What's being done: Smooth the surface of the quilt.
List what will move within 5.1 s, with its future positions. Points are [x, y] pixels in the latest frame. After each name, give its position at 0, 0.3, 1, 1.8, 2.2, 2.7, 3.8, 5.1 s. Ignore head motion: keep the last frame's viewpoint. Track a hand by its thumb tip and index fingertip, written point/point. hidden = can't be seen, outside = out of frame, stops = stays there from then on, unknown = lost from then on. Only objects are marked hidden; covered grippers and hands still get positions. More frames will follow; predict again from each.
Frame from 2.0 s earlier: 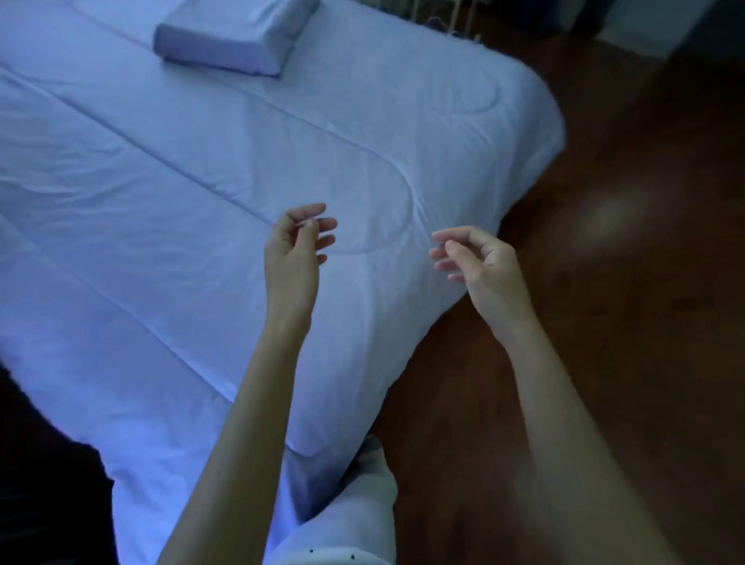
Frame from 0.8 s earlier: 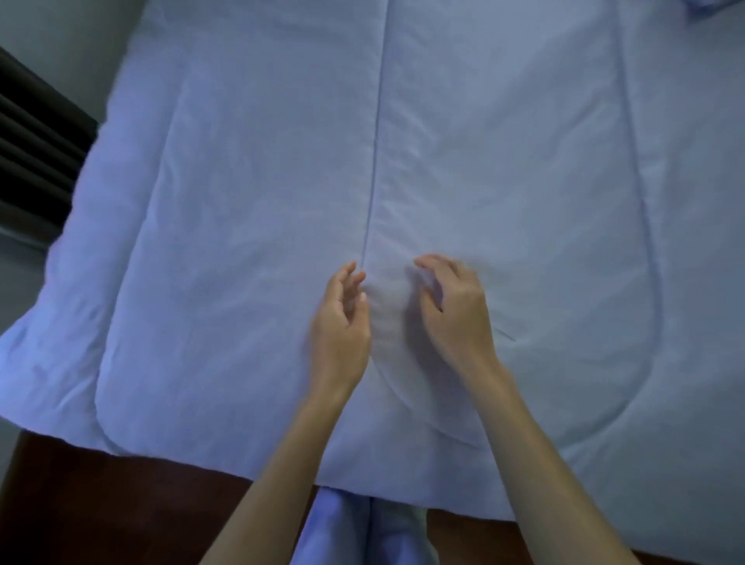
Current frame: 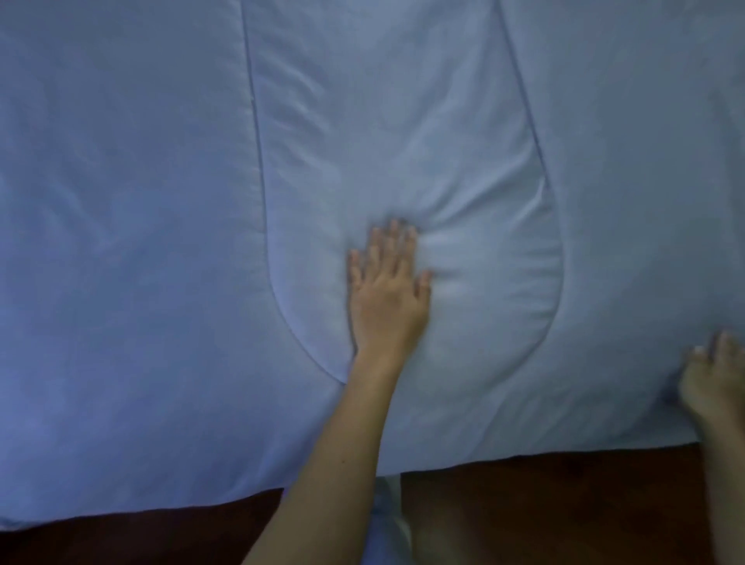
left hand: [423, 275]/[407, 234] [249, 307]/[208, 277] [624, 285]/[577, 255] [573, 271]/[521, 248] outside outside outside unknown
right hand: [700, 352]/[721, 348] [511, 231]/[530, 213] outside [698, 220]/[696, 182] outside outside outside unknown

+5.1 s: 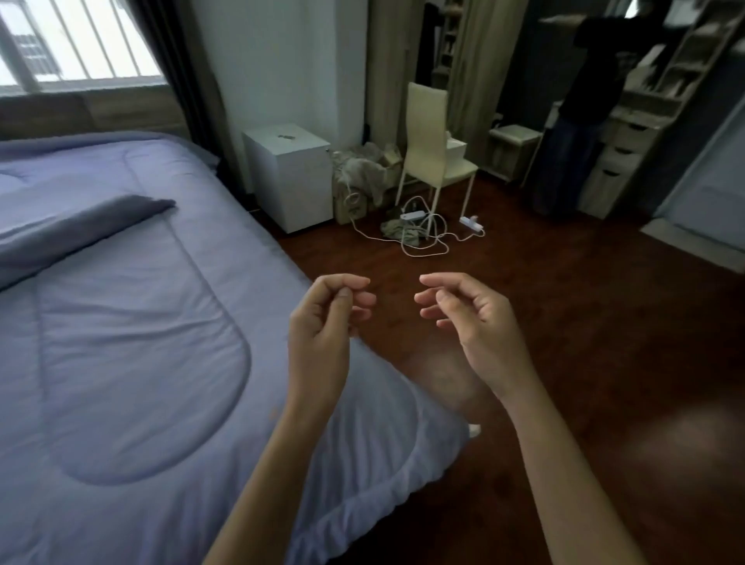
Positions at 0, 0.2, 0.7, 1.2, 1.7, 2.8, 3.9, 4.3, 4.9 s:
left hand: [355, 289]/[380, 285] [446, 265]/[471, 261] [475, 199]/[491, 195] [435, 159]/[449, 151] [420, 180]/[425, 171] [282, 208]/[279, 198] [222, 330]/[211, 351] unknown
right hand: [452, 289]/[431, 277] [528, 269]/[508, 256] [525, 196]/[510, 190] [472, 153]/[462, 149] [435, 149]/[430, 143] [282, 175]/[271, 170] [191, 261]/[180, 266] [222, 289]/[200, 296] [230, 202]/[227, 203]

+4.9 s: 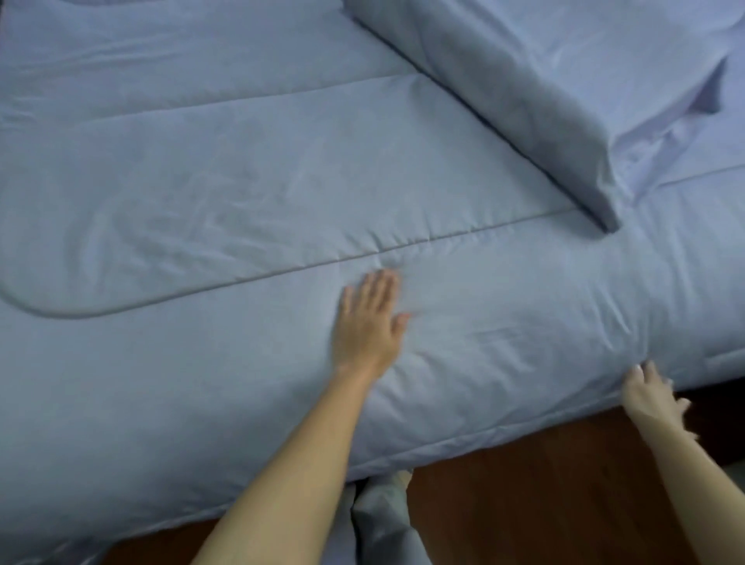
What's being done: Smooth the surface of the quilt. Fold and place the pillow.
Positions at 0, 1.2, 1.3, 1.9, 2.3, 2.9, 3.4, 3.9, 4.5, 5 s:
left hand: [400, 316]/[387, 283] [560, 245]/[531, 221] [528, 251]/[495, 231] [654, 289]/[619, 263] [699, 248]/[664, 226] outside outside/[724, 150] outside/[727, 165] [657, 274]/[610, 270] [621, 92]/[574, 121]
right hand: [635, 365]/[648, 359] outside [729, 220]/[740, 203] outside outside outside outside outside outside [736, 40]/[731, 31]

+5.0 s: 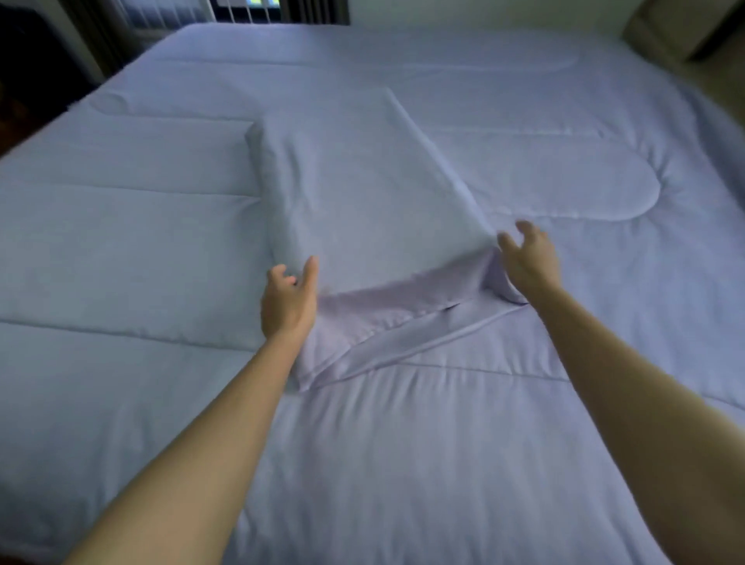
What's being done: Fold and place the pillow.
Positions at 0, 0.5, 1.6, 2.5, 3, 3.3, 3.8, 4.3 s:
lavender pillow: [375, 215] [376, 222] [354, 350] [369, 344] [369, 344] [369, 344] [358, 357] [339, 370]
left hand: [309, 257]/[290, 270] [290, 273]/[285, 288] [290, 424]/[287, 378] [297, 274]/[291, 246] [299, 261]/[298, 234] [330, 209]/[329, 193] [241, 280]/[221, 297] [163, 424]/[164, 407]
right hand: [499, 236]/[517, 226] [458, 252]/[469, 258] [411, 414]/[416, 386] [310, 375]/[322, 339] [380, 209]/[385, 191] [394, 228]/[410, 207] [392, 283]/[416, 287] [386, 532]/[426, 457]

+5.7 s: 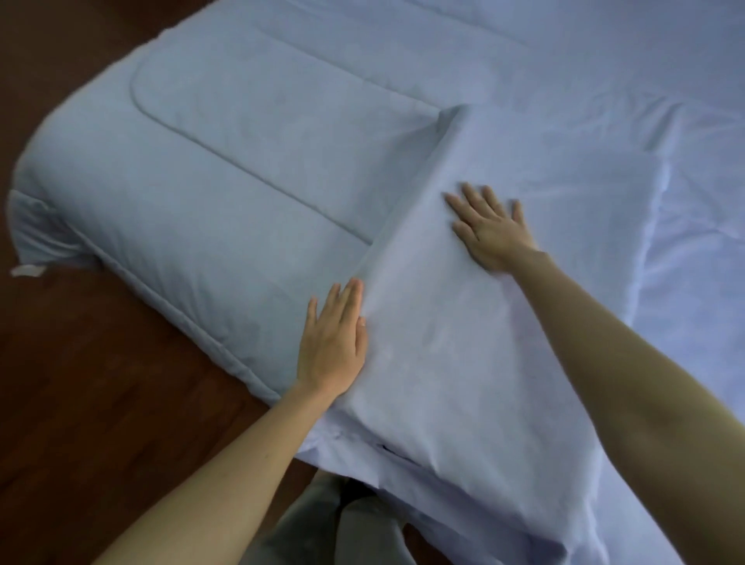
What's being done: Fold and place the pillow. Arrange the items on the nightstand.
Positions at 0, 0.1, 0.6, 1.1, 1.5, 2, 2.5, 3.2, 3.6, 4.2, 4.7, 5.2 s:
lavender pillow: [489, 315] [489, 315] [489, 315] [477, 321] [480, 323] [478, 324] outside outside outside outside stops
left hand: [359, 318]/[358, 284] [383, 312]/[389, 274] [419, 352]/[407, 304] [340, 377]/[333, 336] [394, 317]/[362, 282] [397, 305]/[373, 300] [621, 383]/[610, 390] outside outside outside outside unknown
right hand: [474, 215]/[477, 187] [520, 214]/[529, 192] [502, 378]/[551, 346] [559, 487]/[570, 478] [565, 375]/[596, 409] [565, 363]/[583, 386] outside unknown

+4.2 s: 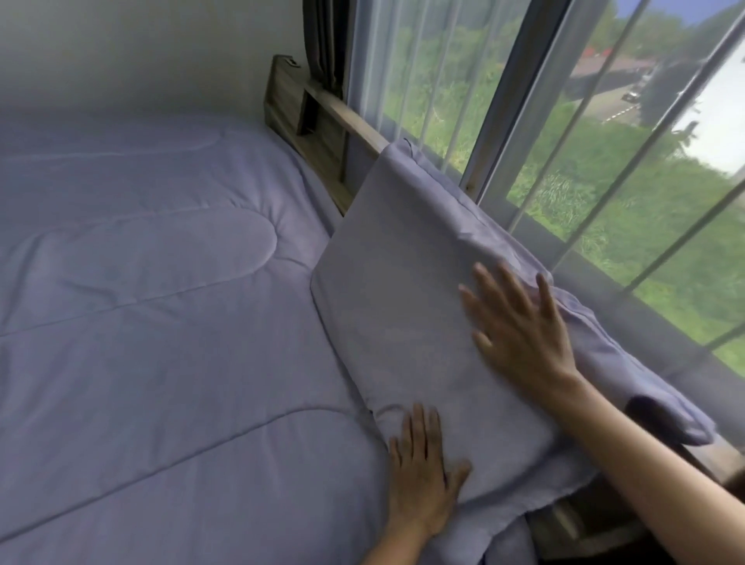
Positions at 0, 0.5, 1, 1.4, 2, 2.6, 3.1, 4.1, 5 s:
left hand: [461, 474]/[424, 426] [395, 513]/[402, 491] outside unknown
right hand: [488, 335]/[484, 293] [523, 436]/[541, 392] outside unknown

